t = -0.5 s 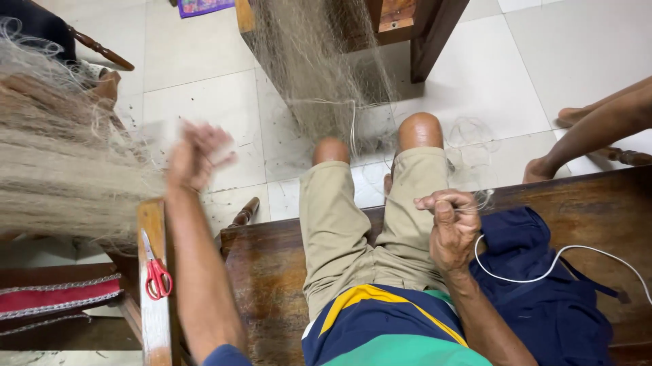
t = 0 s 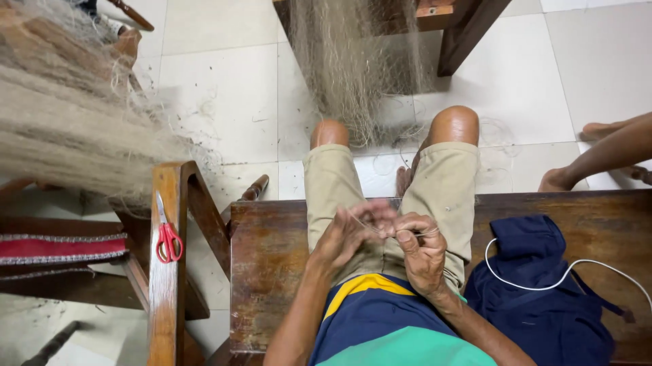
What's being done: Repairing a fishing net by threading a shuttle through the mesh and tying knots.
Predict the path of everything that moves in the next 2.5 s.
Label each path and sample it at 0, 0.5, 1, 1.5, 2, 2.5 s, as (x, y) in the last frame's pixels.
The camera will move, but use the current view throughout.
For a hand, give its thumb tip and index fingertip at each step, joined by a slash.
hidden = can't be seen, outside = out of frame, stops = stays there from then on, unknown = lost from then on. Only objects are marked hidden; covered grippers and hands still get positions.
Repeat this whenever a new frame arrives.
thin strand of net twine: (407, 232) (365, 208) (377, 199) (388, 206) (380, 218) (383, 224)
left hand: (335, 206)/(385, 201) (258, 198)/(269, 194) (246, 201)/(255, 199) (263, 197)/(269, 194) (258, 195)/(263, 197) (276, 182)/(282, 182)
right hand: (402, 229)/(399, 230) (420, 196)/(416, 194) (507, 152)/(501, 153) (539, 175)/(539, 185) (494, 190)/(497, 190) (483, 190)/(479, 192)

